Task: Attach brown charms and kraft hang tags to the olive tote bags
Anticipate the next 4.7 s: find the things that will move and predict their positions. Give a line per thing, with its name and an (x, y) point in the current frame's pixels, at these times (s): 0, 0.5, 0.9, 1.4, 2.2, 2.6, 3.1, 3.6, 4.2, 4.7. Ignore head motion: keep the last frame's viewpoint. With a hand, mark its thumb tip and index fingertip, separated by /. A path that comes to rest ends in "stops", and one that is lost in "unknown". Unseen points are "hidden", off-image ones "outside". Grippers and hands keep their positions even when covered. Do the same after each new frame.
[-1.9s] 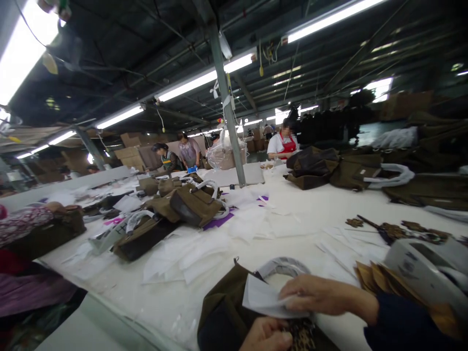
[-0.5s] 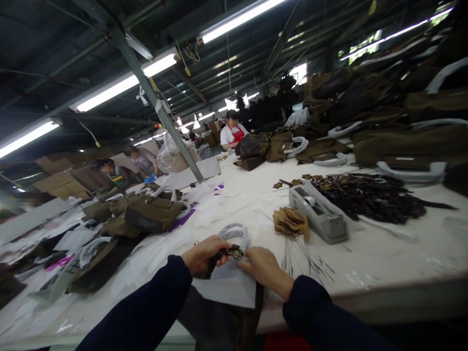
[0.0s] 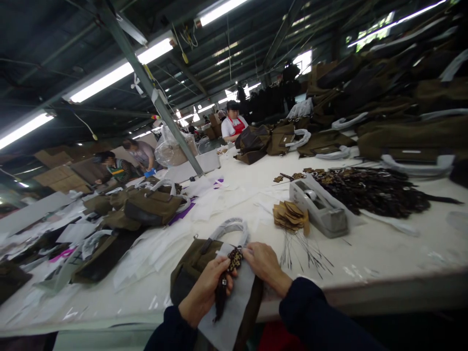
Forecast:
olive tote bag: (205, 276) (205, 276) (205, 276) (226, 248) (220, 249) stops
white wrapping sheet: (234, 302) (244, 280) (238, 270) (237, 280) (224, 279) (221, 270) (220, 260) (215, 257) stops
brown tassel charm: (230, 265) (233, 263) (229, 255) (237, 256) (238, 256) (237, 255) (226, 257) (215, 260) hidden hidden
left hand: (233, 258)/(233, 266) (230, 259)/(229, 265) (223, 252)/(223, 255) (241, 252)/(237, 254) (239, 254)/(238, 252) (238, 255)/(239, 256) (235, 257)/(238, 259) (238, 262)/(247, 252) (239, 262)/(247, 254) (240, 261)/(247, 256)
right hand: (246, 248)/(248, 258) (241, 251)/(247, 258) (239, 249)/(238, 255) (256, 251)/(260, 253) (249, 271)/(241, 255) (245, 252)/(244, 255) (242, 248)/(243, 251) (243, 249)/(244, 250) (243, 243)/(238, 236) (243, 240)/(240, 236)

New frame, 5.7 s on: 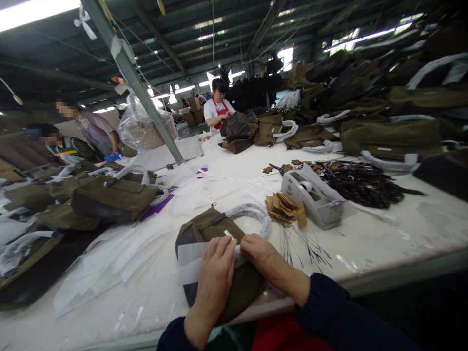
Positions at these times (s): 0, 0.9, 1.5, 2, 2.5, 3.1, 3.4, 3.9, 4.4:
white wrapping sheet: (205, 258) (208, 263) (209, 266) (210, 264) (208, 264) (232, 249) stops
left hand: (233, 256)/(239, 245) (235, 252)/(239, 251) (238, 260)/(244, 255) (241, 266)/(244, 259) (240, 260)/(243, 250) (234, 255)/(242, 249) (233, 254)/(245, 247) stops
right hand: (241, 251)/(241, 257) (251, 270)/(241, 255) stops

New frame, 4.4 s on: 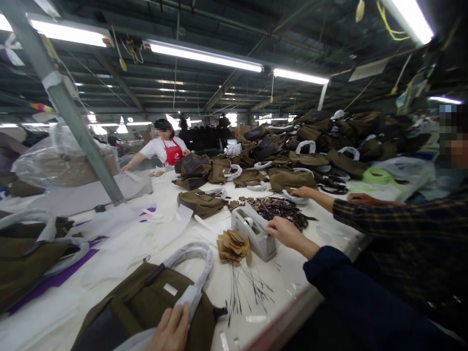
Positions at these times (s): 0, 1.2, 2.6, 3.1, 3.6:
white wrapping sheet: (178, 312) (139, 348) outside outside outside
piece of clear tape: (266, 227) (276, 251) (192, 303) (191, 300) hidden
right hand: (268, 228)/(269, 233) (274, 249)/(279, 253) (190, 303)/(197, 304) (200, 308)/(204, 304) (188, 298)/(182, 296)

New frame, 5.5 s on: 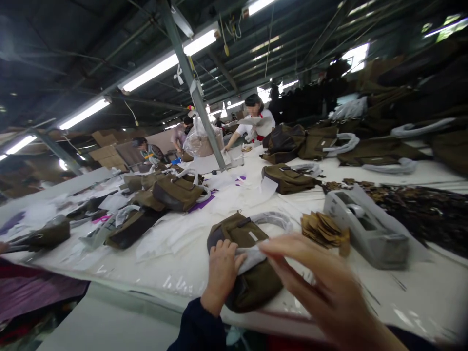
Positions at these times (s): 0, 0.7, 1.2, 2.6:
white wrapping sheet: (250, 257) (235, 267) (235, 272) (232, 278)
left hand: (242, 256)/(239, 253) (228, 266)/(228, 267) (225, 273)/(229, 277) (222, 284)/(225, 285)
right hand: (260, 259)/(248, 242) (241, 264)/(240, 255) (240, 261)/(241, 261) (239, 270)/(241, 272)

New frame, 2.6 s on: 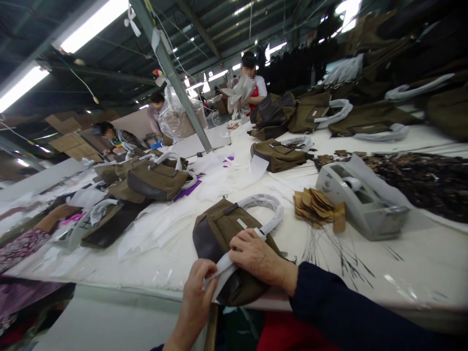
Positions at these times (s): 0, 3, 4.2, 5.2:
white wrapping sheet: (224, 267) hidden (252, 286) (246, 279)
piece of clear tape: hidden (407, 236) (254, 296) hidden
right hand: (231, 259)/(234, 259) (406, 232)/(417, 241) (259, 298)/(273, 290) (277, 278)/(264, 261)

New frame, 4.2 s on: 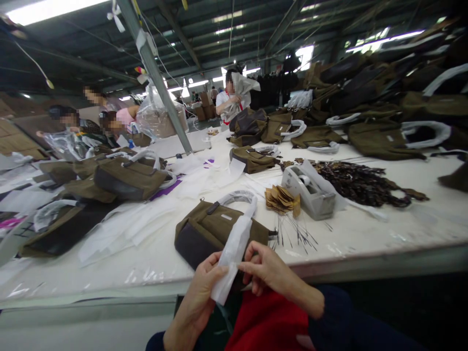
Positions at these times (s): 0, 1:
left hand: (230, 265)/(231, 256) (212, 257)/(217, 259)
right hand: (239, 265)/(249, 261) (253, 249)/(242, 238)

